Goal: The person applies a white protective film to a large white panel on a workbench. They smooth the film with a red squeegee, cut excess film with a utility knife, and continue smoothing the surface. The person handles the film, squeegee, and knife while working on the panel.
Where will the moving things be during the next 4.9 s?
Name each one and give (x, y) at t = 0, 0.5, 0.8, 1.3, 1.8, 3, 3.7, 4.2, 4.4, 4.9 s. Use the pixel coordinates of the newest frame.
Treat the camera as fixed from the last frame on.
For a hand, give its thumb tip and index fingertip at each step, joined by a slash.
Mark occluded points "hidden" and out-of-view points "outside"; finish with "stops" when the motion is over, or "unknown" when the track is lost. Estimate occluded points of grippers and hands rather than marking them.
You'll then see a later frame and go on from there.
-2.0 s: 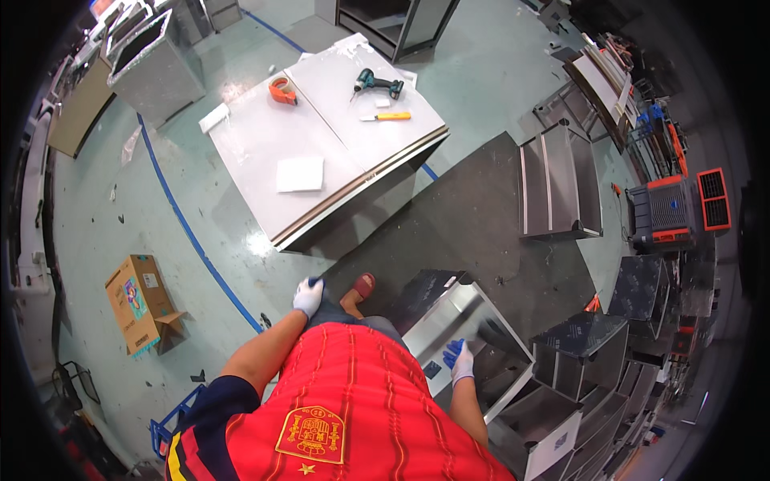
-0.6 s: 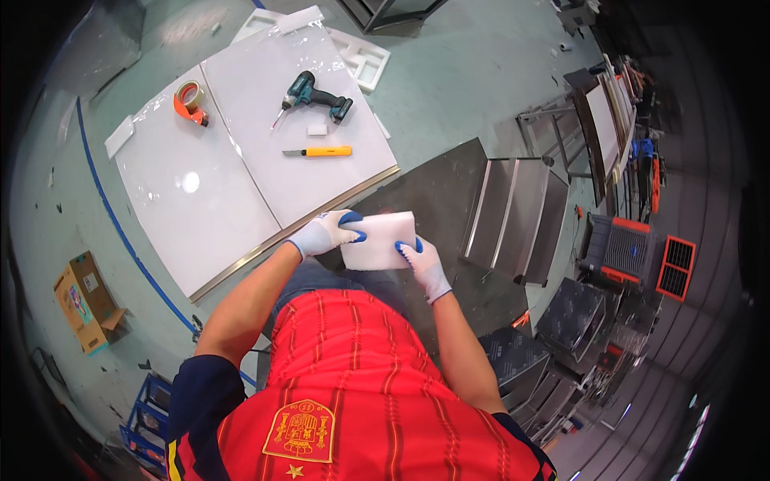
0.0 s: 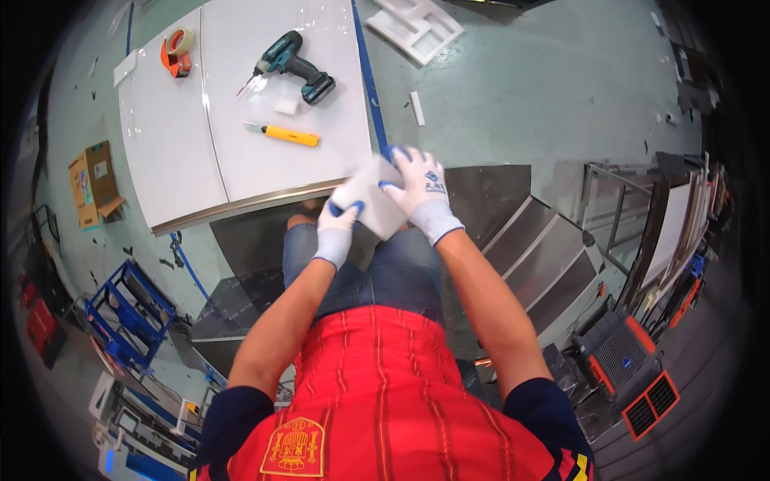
white foam sheet: (373, 198) (354, 175) (348, 185) (349, 184) (353, 178) (378, 176) (400, 168) (353, 177) stops
orange tape dispenser: (177, 53) (177, 53) (177, 53) (177, 53) (177, 53) (177, 53) (188, 46) (319, 127) (377, 156) (421, 196)
left hand: (357, 203)/(349, 190) (343, 193)/(344, 197) (335, 203)/(340, 206) (330, 198)/(336, 200) (339, 177)/(356, 182) (384, 186)/(401, 183) (416, 174)/(419, 180) (365, 200)/(352, 212) (354, 216)/(370, 203) (384, 205)/(390, 199)
right hand: (389, 184)/(395, 152) (381, 179)/(382, 178) (376, 188)/(379, 189) (377, 191)/(380, 189) (360, 192)/(387, 167) (287, 54)/(277, 42) (191, 26)/(185, 22) (338, 99)/(332, 95) (406, 137)/(381, 125) (473, 216)/(418, 165)

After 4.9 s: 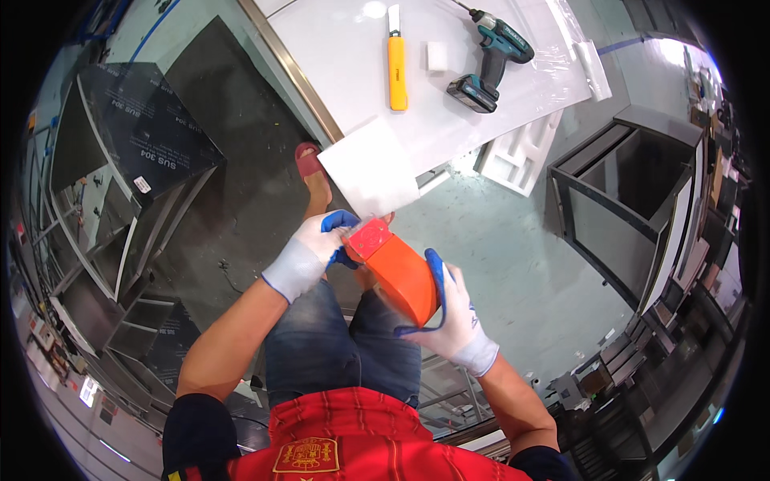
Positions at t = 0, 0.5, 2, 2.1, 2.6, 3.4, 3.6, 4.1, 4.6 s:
white foam sheet: (368, 170) (368, 170) (368, 170) (368, 170) (368, 170) (342, 162) (339, 162) (363, 163) (366, 162)
orange tape dispenser: (395, 271) (377, 263) (412, 228) (411, 228) (400, 220) (422, 266) (409, 234) (387, 185) (381, 169)
left hand: (352, 227)/(361, 229) (349, 211)/(357, 200) (322, 82)/(335, 40) (326, 93)/(341, 51) (351, 173)/(350, 119) (315, 137)/(280, 126) (317, 138)/(302, 140) (358, 155)/(376, 160) (361, 156)/(384, 155)
right hand: (405, 334)/(431, 251) (361, 302)/(398, 234) (407, 261)/(436, 214) (407, 259)/(436, 212) (398, 256)/(430, 207) (423, 291)/(442, 256) (411, 260)/(429, 231) (389, 212)/(407, 186) (383, 197)/(397, 181)

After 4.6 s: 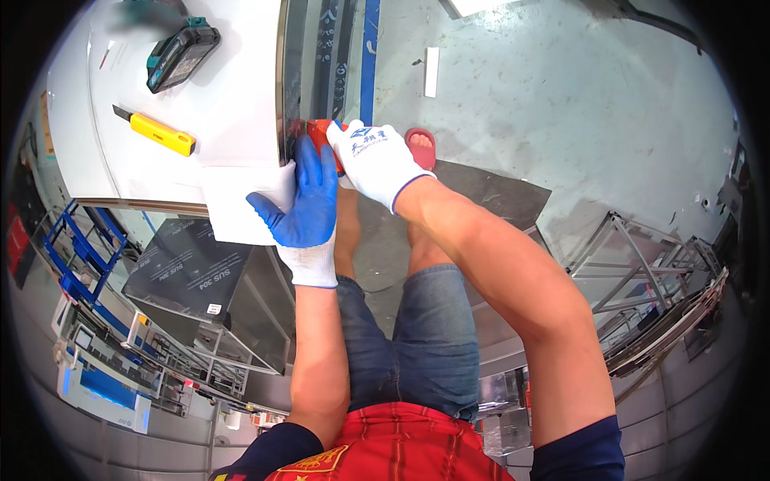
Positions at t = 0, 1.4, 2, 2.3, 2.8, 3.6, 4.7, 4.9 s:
orange tape dispenser: (325, 141) (444, 235) (413, 265) (442, 243) (420, 231) (375, 215) (331, 173) (332, 168)
left hand: (245, 196)/(289, 144) (381, 197)/(408, 196) (165, 204)/(169, 199) (147, 188)/(146, 188) (145, 180)/(124, 195) (262, 215)/(296, 204) (290, 209)/(300, 175) (320, 177)/(309, 155)
right hand: (346, 168)/(344, 138) (464, 272)/(465, 205) (432, 304)/(417, 230) (460, 288)/(454, 212) (439, 272)/(430, 200) (405, 244)/(390, 188) (348, 198)/(351, 168) (337, 187)/(343, 163)

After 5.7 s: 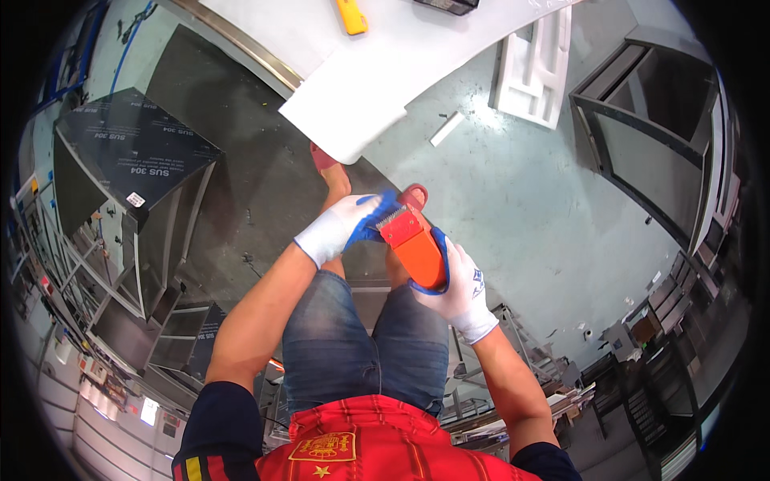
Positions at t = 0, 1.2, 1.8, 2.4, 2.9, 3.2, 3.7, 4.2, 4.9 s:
orange tape dispenser: (413, 247) (429, 205) (430, 206) (444, 232) (367, 134) (371, 137) (431, 223) (416, 252) (418, 145)
left hand: (383, 194)/(398, 210) (222, 0)/outside outside (279, 17)/outside (315, 128)/(346, 121) (359, 134)/(356, 115) (367, 157)/(382, 166) (391, 220)/(404, 215) (349, 148)/(356, 137)
right hand: (418, 285)/(439, 232) (429, 240)/(450, 189) (431, 235)/(449, 194) (449, 257)/(464, 223) (373, 163)/(386, 143) (357, 157)/(375, 136) (431, 249)/(448, 208) (438, 288)/(421, 219) (478, 198)/(410, 107)

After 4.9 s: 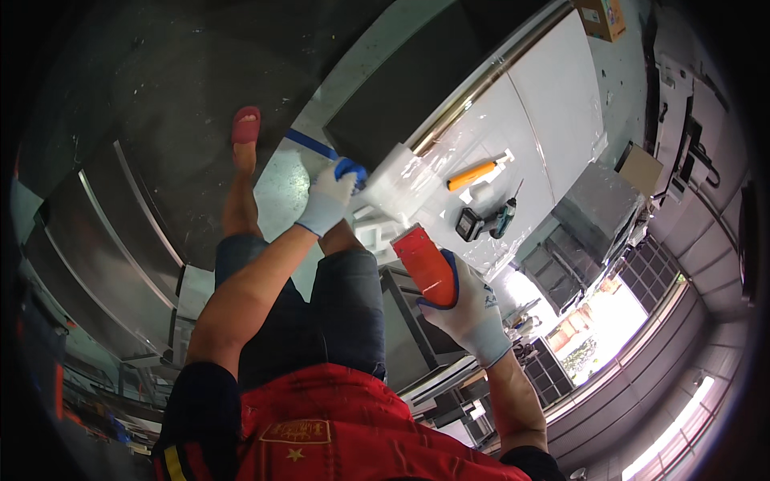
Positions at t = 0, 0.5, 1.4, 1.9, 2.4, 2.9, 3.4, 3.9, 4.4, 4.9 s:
orange tape dispenser: (426, 266) (474, 253) (480, 261) (478, 265) (470, 256) (475, 246) (468, 228) (456, 270) (444, 306) (449, 304)
teal cordless drill: (492, 220) (492, 220) (492, 220) (492, 220) (499, 221) (512, 204) stops
yellow utility knife: (476, 173) (476, 173) (476, 173) (476, 173) (476, 173) (498, 151) (539, 113) stops
left hand: (346, 171)/(354, 172) (362, 143)/(362, 146) (394, 169)/(376, 155) (459, 231)/(464, 203) (487, 216)/(478, 202) (487, 187)/(475, 172) (417, 245)/(440, 211) (425, 247)/(449, 217) (427, 235)/(441, 193) (447, 248)/(450, 224)
right hand: (425, 306)/(443, 257) (475, 287)/(491, 242) (477, 284)/(491, 246) (481, 291)/(494, 262) (472, 281)/(485, 253) (480, 271)/(488, 242) (471, 250)/(477, 234) (472, 238)/(470, 231) (445, 322)/(453, 310) (438, 322)/(460, 303)

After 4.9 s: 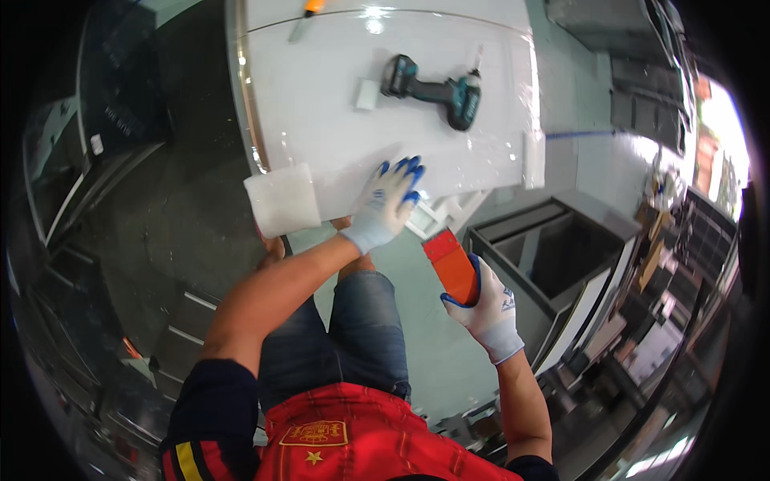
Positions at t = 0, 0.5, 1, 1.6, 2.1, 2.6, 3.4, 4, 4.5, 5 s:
orange tape dispenser: (451, 267) (372, 318) (328, 278) (347, 255) (396, 221) (418, 194) (450, 259) (431, 367) (364, 389) (386, 331)
left hand: (417, 200)/(407, 171) (345, 276)/(359, 282) (263, 223)/(269, 219) (290, 183)/(303, 179) (298, 190)/(291, 191) (381, 241)/(381, 194) (429, 226)/(439, 181) (387, 198)/(389, 154) (349, 210)/(358, 166) (312, 266)/(308, 248)
right hand: (445, 298)/(471, 255) (374, 355)/(392, 304) (345, 317)/(344, 257) (365, 298)/(361, 228) (418, 255)/(414, 199) (435, 221)/(438, 187) (448, 273)/(463, 258) (422, 369)/(439, 368) (359, 386)/(371, 388) (384, 344)/(388, 334)

